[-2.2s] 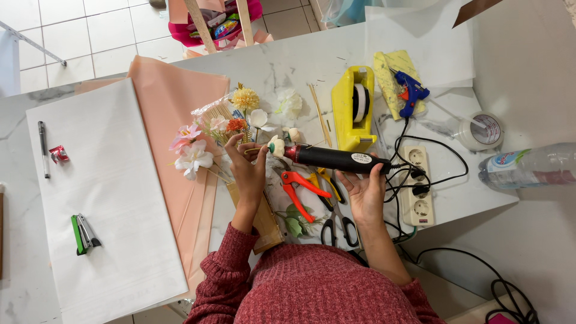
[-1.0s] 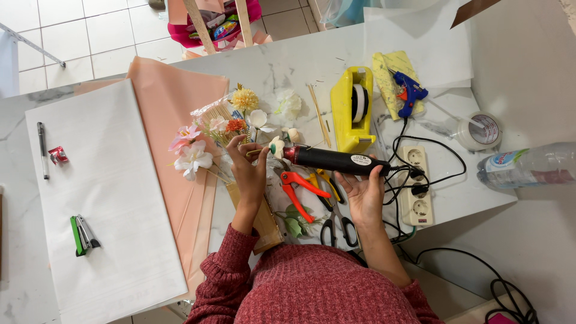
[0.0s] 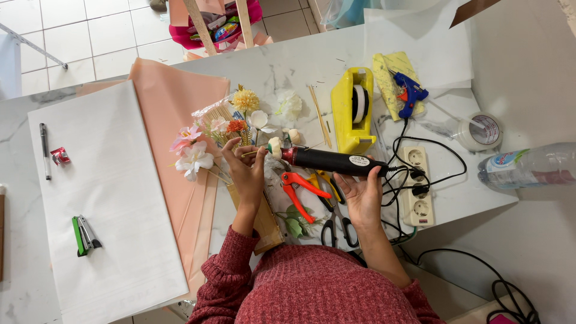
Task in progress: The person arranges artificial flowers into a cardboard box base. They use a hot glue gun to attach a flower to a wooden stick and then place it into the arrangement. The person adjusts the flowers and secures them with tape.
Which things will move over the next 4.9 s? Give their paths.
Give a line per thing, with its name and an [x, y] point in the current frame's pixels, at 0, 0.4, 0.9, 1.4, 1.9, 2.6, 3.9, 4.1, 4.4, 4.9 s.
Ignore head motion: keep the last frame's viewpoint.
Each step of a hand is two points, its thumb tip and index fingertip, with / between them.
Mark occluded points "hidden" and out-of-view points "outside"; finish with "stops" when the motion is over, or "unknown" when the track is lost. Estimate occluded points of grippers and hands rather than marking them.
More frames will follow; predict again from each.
black heat gun: [334, 162] [334, 163] [334, 160] [333, 165] [331, 165] [320, 155] stops
cream artificial rose: [275, 147] [276, 146] [277, 147] [274, 147] [280, 155] [287, 169] [283, 164] [275, 158] [285, 152] [255, 152]
left hand: [259, 149]/[236, 138] [263, 148]/[239, 137] [263, 150]/[239, 138] [258, 151]/[234, 140] [265, 156]/[241, 144] [278, 173]/[272, 155] [288, 178]/[285, 179] [283, 172]/[281, 175] [289, 168]/[290, 168] [277, 170]/[274, 172]
right hand: [379, 167]/[369, 156] [380, 167]/[369, 157] [386, 166]/[370, 156] [383, 168]/[370, 160] [374, 170]/[358, 170] [306, 175]/[302, 151] [298, 182]/[295, 178] [304, 183]/[297, 183] [291, 190]/[290, 184] [290, 207]/[292, 176]

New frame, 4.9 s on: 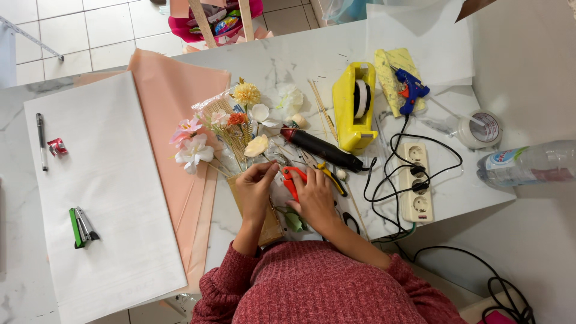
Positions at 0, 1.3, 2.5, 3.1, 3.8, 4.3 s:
black heat gun: [321, 148] [321, 148] [321, 148] [314, 150] [308, 141] [312, 144]
cream artificial rose: [256, 146] [246, 146] [241, 151] [235, 152] [237, 151] [222, 170]
orange-handled pruning shears: [291, 182] [293, 178] [293, 189] [286, 195] stops
left hand: [278, 164]/[276, 166] [270, 154]/[269, 160] [264, 161]/[262, 165] [256, 165]/[257, 166] [253, 167]/[255, 169] [236, 184]/[236, 183]
right hand: [290, 202]/[293, 171] [292, 195]/[290, 190] [301, 190]/[300, 167] [325, 161]/[323, 144] [296, 162]/[294, 156] [284, 176]/[291, 171]

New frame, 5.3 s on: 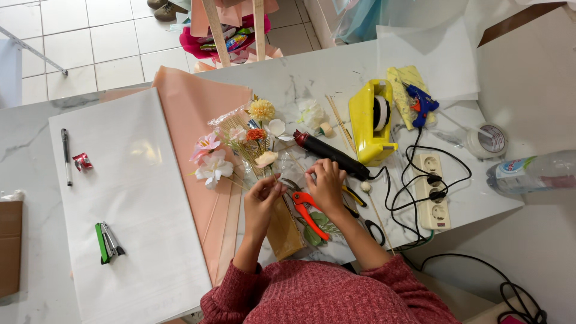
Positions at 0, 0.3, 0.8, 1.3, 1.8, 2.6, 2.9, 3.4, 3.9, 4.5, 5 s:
cream artificial rose: [266, 159] [258, 145] [263, 139] [293, 138] [306, 140] [331, 143] [332, 147] [334, 148] [329, 148] [325, 147] [323, 149]
short wooden stick: hidden hidden [287, 184] [298, 187] [307, 166] [326, 166] [326, 169] [328, 169] [320, 171] [314, 173] hidden
left hand: [280, 185]/[279, 179] [275, 168]/[275, 165] [280, 167]/[282, 166] [298, 168]/[301, 166] [308, 168]/[312, 166] [323, 171]/[327, 168] [323, 174]/[327, 172] [325, 174]/[329, 171] [316, 173]/[317, 173] [310, 174]/[310, 174] [309, 175]/[308, 176]
right hand: [307, 177]/[312, 176] [298, 183]/[298, 179] [291, 190]/[286, 185] [306, 186]/[303, 179] [395, 146]/[396, 138] [385, 164]/[384, 153] [390, 153]/[389, 154] [385, 155]/[386, 155] [377, 165]/[380, 165] [321, 178]/[323, 178] [315, 175]/[318, 172]

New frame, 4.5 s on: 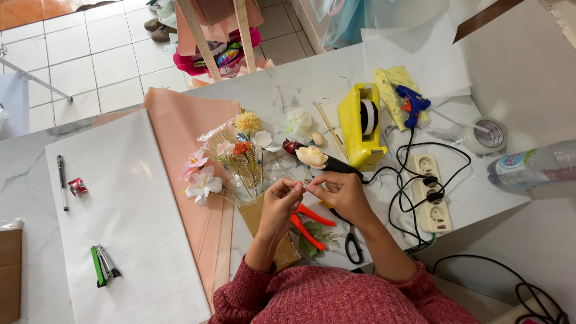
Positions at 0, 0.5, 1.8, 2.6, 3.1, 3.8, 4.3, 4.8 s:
cream artificial rose: [311, 157] [310, 159] [320, 163] [323, 162] [327, 155] [317, 155] [310, 150] [318, 150]
short wooden stick: [302, 184] hidden [304, 192] [305, 194] [312, 194] [305, 196] stops
left hand: [299, 185]/[300, 185] [298, 186]/[297, 187] [300, 198]/[305, 204] [306, 202]/[305, 203] [313, 207]/[313, 201] [304, 206]/[307, 205] [302, 203]/[311, 207] [306, 204]/[306, 207]
right hand: [309, 189]/[310, 189] [302, 187]/[304, 183] [298, 196]/[301, 192] [303, 196]/[306, 190] [308, 189]/[311, 185] [304, 195]/[302, 188] [302, 195]/[299, 190] [303, 193]/[298, 185]

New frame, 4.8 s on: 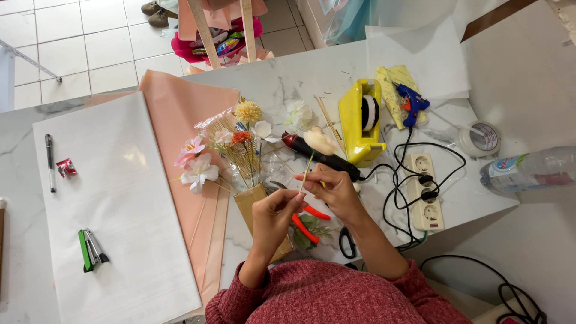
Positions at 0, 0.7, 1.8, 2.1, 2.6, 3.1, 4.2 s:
cream artificial rose: [319, 141] [330, 143] [284, 138] [260, 144] [253, 148] [236, 156] [243, 160]
cardboard box base with artificial flowers: [257, 222] [257, 222] [257, 222] [257, 222] [257, 222] [260, 227] [272, 233]
short wooden stick: [302, 184] [308, 187] [278, 184] [271, 186] [273, 188] [254, 182] [257, 185]
left hand: [303, 195]/[304, 198] [304, 196]/[309, 197] [278, 198]/[281, 198] [257, 192]/[258, 187] [244, 199]/[235, 188] [255, 211]/[233, 194] [258, 214]/[246, 201]
right hand: [301, 184]/[297, 176] [306, 187]/[305, 183] [277, 183]/[276, 178] [266, 183]/[266, 178] [267, 183]/[264, 176] [256, 185]/[255, 180] [259, 193]/[256, 188]

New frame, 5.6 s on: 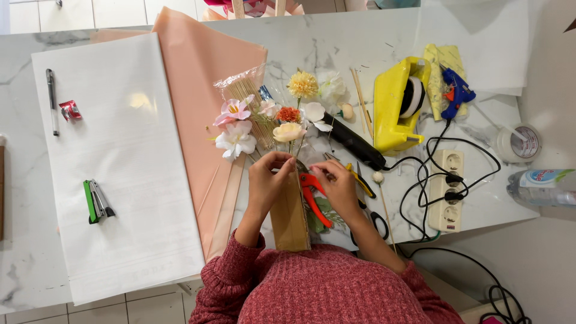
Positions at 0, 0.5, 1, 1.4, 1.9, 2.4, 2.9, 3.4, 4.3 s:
cream artificial rose: [289, 132] [257, 124] [266, 123] [275, 126] [280, 128] [274, 135] [259, 114] [256, 124] [258, 137]
orange-handled pruning shears: [311, 189] [321, 174] [331, 174] [333, 175] [331, 182] [319, 205] [313, 204] stops
left hand: [294, 161]/[293, 158] [280, 141]/[278, 140] [292, 139]/[290, 139] [299, 142]/[297, 142] [303, 145]/[300, 145] [288, 161]/[285, 160] [262, 170]/[261, 165] [271, 179]/[267, 175] [274, 185]/[270, 181]
right hand: [313, 168]/[309, 167] [318, 191]/[324, 167] [319, 181]/[321, 169] [319, 175]/[320, 173] [316, 195]/[323, 190] [304, 174]/[298, 168] [272, 153]/[272, 147] [268, 161]/[269, 157] [269, 172]/[273, 170]

